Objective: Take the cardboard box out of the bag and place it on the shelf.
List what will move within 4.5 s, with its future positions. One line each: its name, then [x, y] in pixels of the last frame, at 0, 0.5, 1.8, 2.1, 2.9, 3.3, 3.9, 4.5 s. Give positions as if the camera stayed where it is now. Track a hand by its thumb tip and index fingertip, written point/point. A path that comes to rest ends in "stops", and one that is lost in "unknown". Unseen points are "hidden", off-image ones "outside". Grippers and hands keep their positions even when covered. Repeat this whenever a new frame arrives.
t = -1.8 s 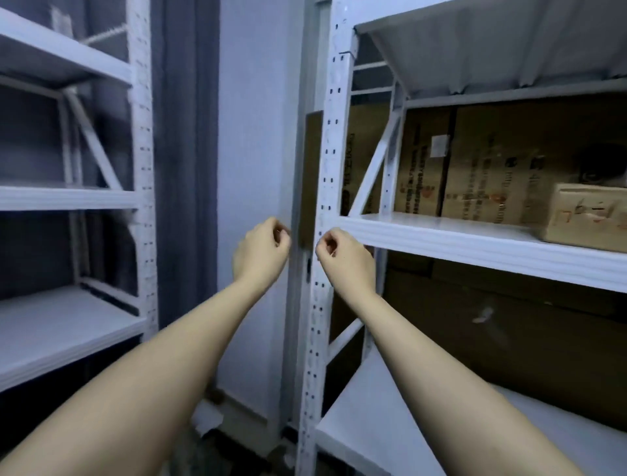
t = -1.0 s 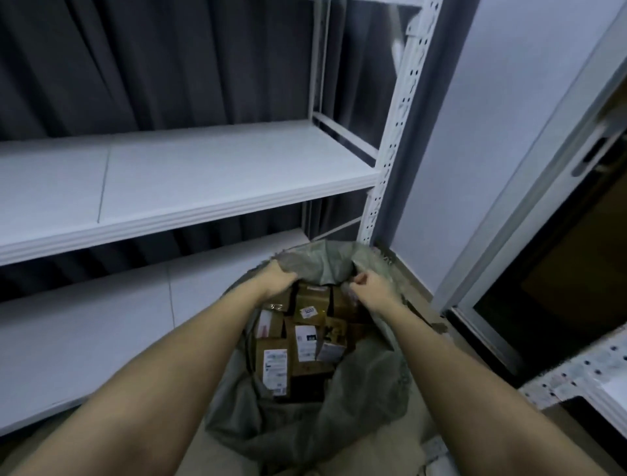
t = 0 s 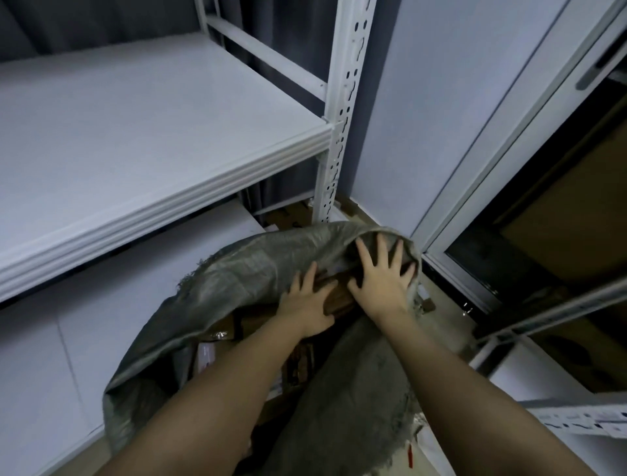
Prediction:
gray-green woven sack: [284, 358] [294, 322] hidden hidden hidden hidden hidden hidden
cardboard box with red-and-white tape: [338, 296] [338, 288] [297, 384] [283, 452] outside outside outside hidden
left hand: [333, 317]/[337, 277] [308, 264]/[296, 232] [269, 361]/[273, 389] [230, 453]/outside outside outside outside unknown
right hand: [348, 277]/[357, 237] [370, 274]/[374, 257] [347, 356]/[351, 353] [317, 414]/[325, 414] outside outside unknown

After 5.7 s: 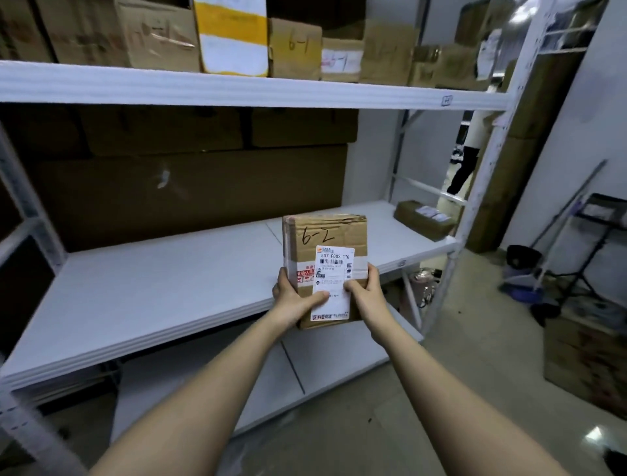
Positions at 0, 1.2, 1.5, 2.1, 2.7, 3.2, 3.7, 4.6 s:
cardboard box with red-and-white tape: [326, 270] [429, 214] [434, 214] [428, 214] [426, 212] [426, 213] [426, 213] hidden
left hand: [327, 292]/[292, 267] [429, 238]/[397, 221] [433, 237]/[405, 222] [424, 239]/[408, 233] [420, 237]/[406, 230] [413, 247]/[390, 241] [365, 267]/[342, 267] outside
right hand: [348, 282]/[357, 262] [438, 233]/[438, 223] [438, 236]/[435, 224] [438, 236]/[438, 238] [435, 235]/[436, 239] [430, 248]/[433, 248] [384, 260]/[387, 258] [78, 457]/[86, 461]

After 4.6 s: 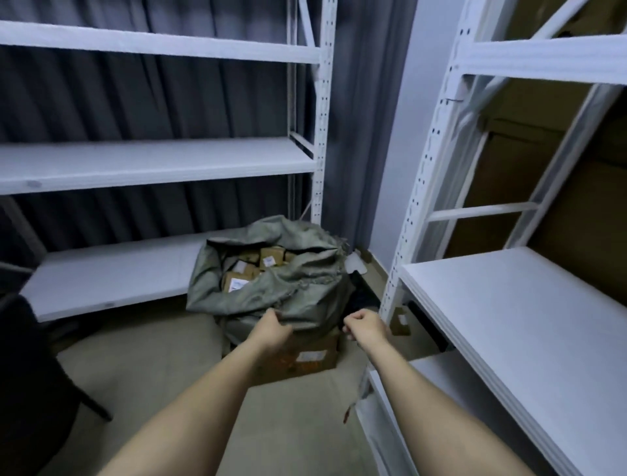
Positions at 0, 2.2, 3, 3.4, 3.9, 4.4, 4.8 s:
gray-green woven sack: [274, 280] [263, 252] [261, 228] stops
small black-printed cardboard box: hidden [278, 264] [271, 258] [270, 224] [287, 180] [320, 173] [390, 209]
left hand: [293, 324]/[282, 317] [276, 287]/[277, 290] [258, 252]/[267, 254] [259, 210]/[266, 216] [278, 168]/[280, 177] [313, 156]/[325, 169] [385, 183]/[393, 203]
right hand: [346, 319]/[343, 324] [299, 272]/[300, 276] [277, 249]/[282, 257] [278, 219]/[271, 230] [299, 179]/[291, 184] [334, 176]/[326, 177] [408, 217]/[395, 214]

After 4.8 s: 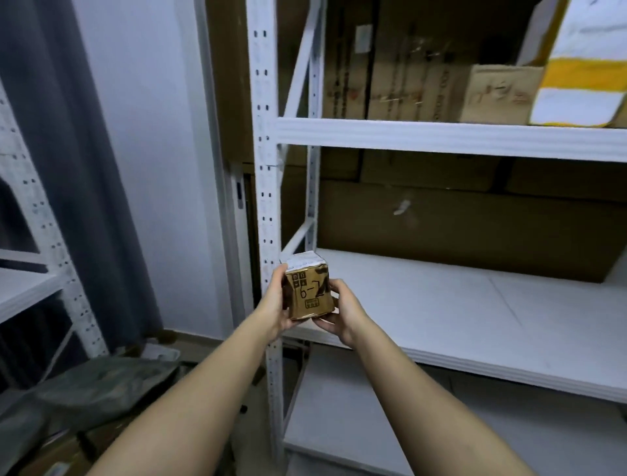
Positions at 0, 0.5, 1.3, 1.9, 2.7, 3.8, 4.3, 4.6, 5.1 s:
small black-printed cardboard box: [308, 286] [568, 332] outside outside outside outside outside hidden hidden
left hand: [289, 265]/[306, 279] [555, 301]/[567, 321] outside outside outside outside [585, 376]/[571, 381] [471, 420]/[461, 419] outside
right hand: [327, 283]/[312, 287] [600, 316]/[568, 324] outside outside outside outside [607, 367]/[616, 369] [490, 388]/[496, 394] [304, 421]/[306, 432]

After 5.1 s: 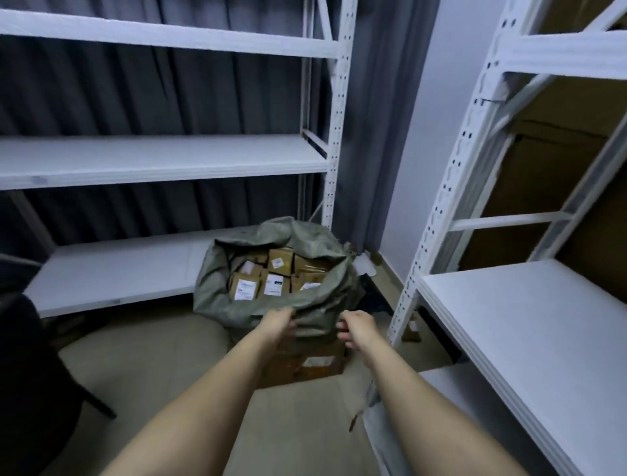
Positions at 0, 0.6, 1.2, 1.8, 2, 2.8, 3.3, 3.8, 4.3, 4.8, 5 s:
gray-green woven sack: [279, 283] [279, 283] [279, 283] [271, 290] [270, 289] [277, 321] stops
creased cardboard box marked 6-1: [312, 266] [312, 266] [312, 266] [312, 262] [316, 263] [315, 269] [301, 249] [280, 217] [262, 212] [256, 206] [260, 203]
left hand: [293, 310]/[294, 314] [281, 239]/[285, 242] [289, 249]/[291, 250] [303, 245]/[297, 245] [304, 247]/[297, 246] [298, 245]/[294, 246] [276, 213]/[271, 225] [253, 207]/[250, 211] [218, 185]/[234, 199] [217, 191]/[231, 206] [215, 191]/[229, 199]
right hand: [343, 313]/[337, 318] [309, 252]/[309, 252] [299, 265]/[308, 269] [324, 231]/[335, 233] [331, 226]/[345, 227] [331, 245]/[336, 250] [322, 224]/[326, 233] [301, 205]/[306, 200] [286, 188]/[279, 199] [275, 192]/[282, 174] [279, 183]/[286, 179]

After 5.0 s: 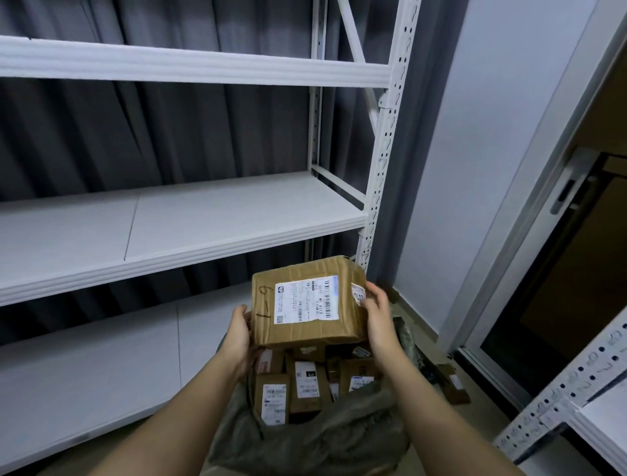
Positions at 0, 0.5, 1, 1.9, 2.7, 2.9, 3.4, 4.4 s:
creased cardboard box marked 6-1: [308, 302] [323, 309] [359, 345] hidden hidden hidden hidden hidden
left hand: [246, 306]/[271, 316] [267, 284]/[268, 280] [341, 303]/[349, 310] outside unknown
right hand: [358, 293]/[363, 280] [358, 301]/[375, 289] [390, 299]/[384, 267] unknown

